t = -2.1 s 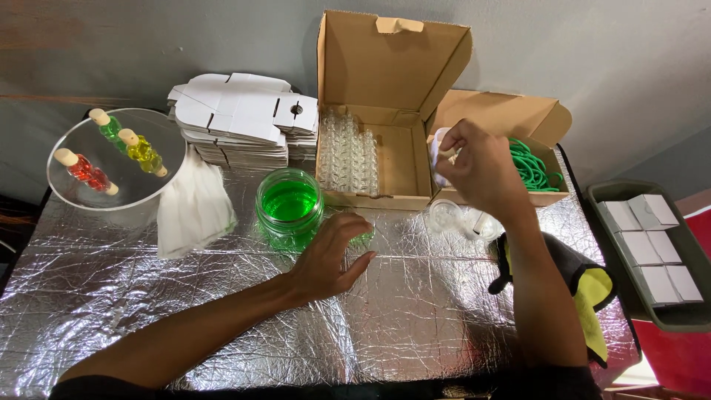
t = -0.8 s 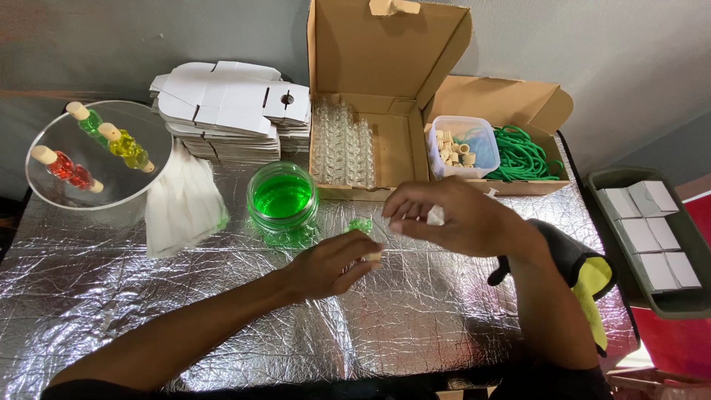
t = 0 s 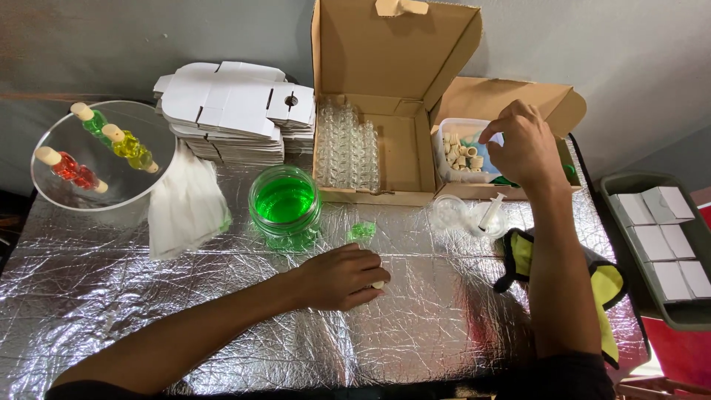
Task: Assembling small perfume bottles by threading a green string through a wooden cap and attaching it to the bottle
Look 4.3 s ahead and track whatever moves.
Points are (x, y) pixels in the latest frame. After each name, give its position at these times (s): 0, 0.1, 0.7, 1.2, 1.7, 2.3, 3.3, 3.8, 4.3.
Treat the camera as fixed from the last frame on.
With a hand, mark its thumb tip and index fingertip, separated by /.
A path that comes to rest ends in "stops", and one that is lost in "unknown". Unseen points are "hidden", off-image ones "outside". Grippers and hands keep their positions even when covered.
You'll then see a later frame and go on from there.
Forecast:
right hand: (492, 146)/(486, 144) (482, 146)/(477, 144) (474, 159)/(470, 163) (472, 167)/(469, 175) (471, 159)/(473, 170) (473, 165)/(478, 174) (475, 162)/(473, 175) (475, 148)/(475, 151) (478, 142)/(476, 133)

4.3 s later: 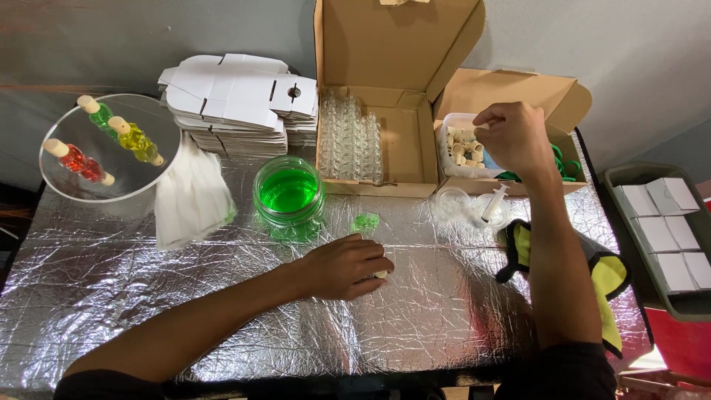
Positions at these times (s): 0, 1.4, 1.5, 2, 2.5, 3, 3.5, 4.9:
right hand: (481, 134)/(479, 125) (462, 156)/(465, 145) (461, 155)/(465, 146) (459, 153)/(464, 145) (456, 154)/(465, 142) (462, 157)/(465, 145) (462, 154)/(461, 150) (455, 152)/(458, 159)

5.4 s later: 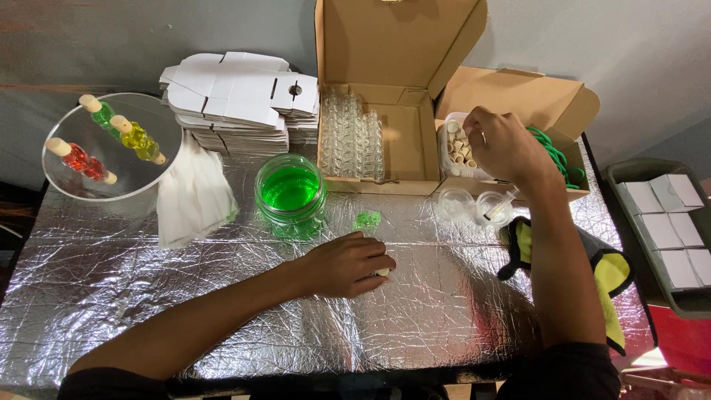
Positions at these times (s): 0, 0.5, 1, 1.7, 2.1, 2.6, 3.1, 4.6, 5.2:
right hand: (474, 132)/(473, 132) (463, 143)/(472, 154) (451, 148)/(466, 168) (455, 151)/(474, 172) (458, 158)/(470, 169) (459, 158)/(470, 168) (455, 160)/(470, 172) (457, 160)/(467, 154) (451, 163)/(464, 156)

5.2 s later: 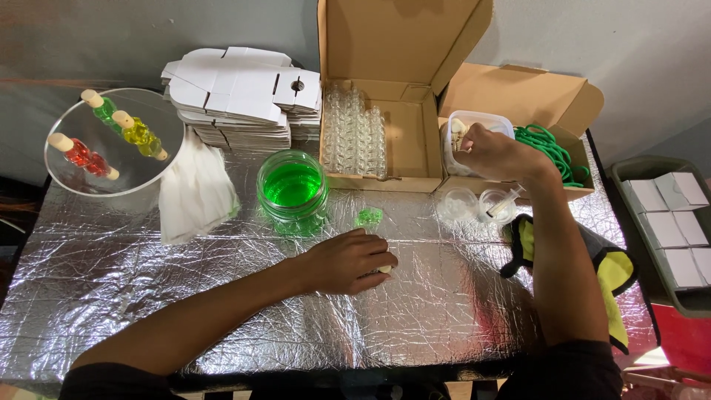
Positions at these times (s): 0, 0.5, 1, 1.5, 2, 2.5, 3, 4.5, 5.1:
small wooden bead: hidden hidden hidden hidden hidden hidden hidden (440, 204) (419, 230)
right hand: (454, 159)/(467, 152) (454, 160)/(467, 151) (457, 159)/(469, 153) (454, 161)/(467, 153) (456, 158)/(467, 149) (455, 155)/(461, 148) (459, 160)/(460, 149) (440, 212)/(442, 203) (403, 263)/(402, 246)

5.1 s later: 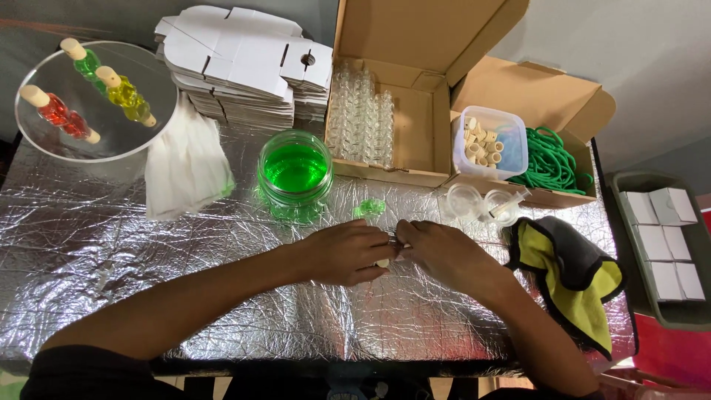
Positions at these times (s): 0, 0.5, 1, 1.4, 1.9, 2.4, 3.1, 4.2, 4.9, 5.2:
wooden bottle cap: (382, 262) (382, 260) (383, 260) (384, 262) (382, 262) (381, 257) (385, 257) (379, 218) stops
small wooden bead: (424, 227) (407, 244) (407, 244) (407, 244) (407, 244) (407, 244) (407, 244) (407, 244) hidden hidden
green string: hidden hidden hidden (639, 105) (631, 142) (621, 194) (438, 247) (430, 249) (425, 240) (424, 243)
left hand: (387, 271)/(389, 259) (386, 272)/(388, 260) (387, 271)/(387, 261) (386, 271)/(388, 260) (386, 269)/(390, 258) (383, 269)/(386, 259) (387, 268)/(394, 256) (380, 221)/(393, 207) (368, 213)/(386, 208) (369, 217)/(383, 212)
right hand: (402, 258)/(402, 240) (613, 139)/(615, 137) (569, 151)/(599, 172) (665, 110)/(635, 130) unknown

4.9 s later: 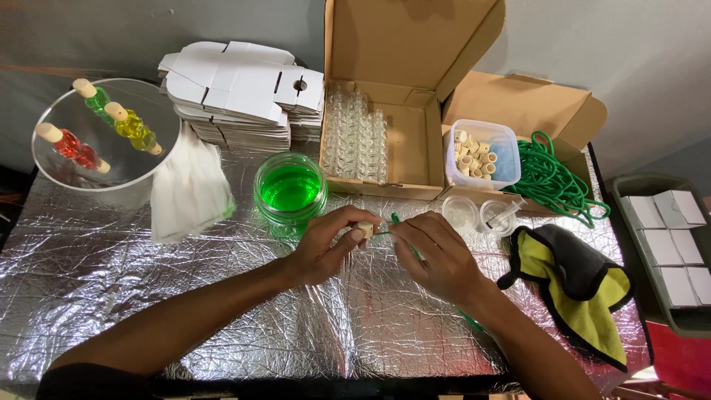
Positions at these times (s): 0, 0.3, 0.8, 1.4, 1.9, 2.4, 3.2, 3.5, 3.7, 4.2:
wooden bottle cap: (364, 230) (367, 234) (367, 237) (370, 240) (369, 241) (375, 240) (377, 237) (381, 245) (381, 243) (376, 252)
green string: (414, 253) (415, 256) (404, 221) (413, 250) (399, 223) (399, 242) (390, 240) (469, 329) stops
left hand: (360, 229)/(377, 223) (361, 233)/(376, 227) (367, 234)/(377, 230) (373, 239)/(377, 234) (368, 237)/(375, 233) (376, 248)/(380, 235) (378, 243)/(382, 227) (384, 251)/(387, 235) (384, 251)/(387, 235) (381, 260)/(375, 251)
right hand: (394, 230)/(390, 234) (392, 232)/(389, 236) (394, 237)/(387, 239) (394, 239)/(389, 238) (386, 247)/(382, 248) (389, 243)/(383, 239) (398, 243)/(398, 250) (395, 244)/(400, 254) (395, 244)/(398, 254) (382, 256)/(376, 247)

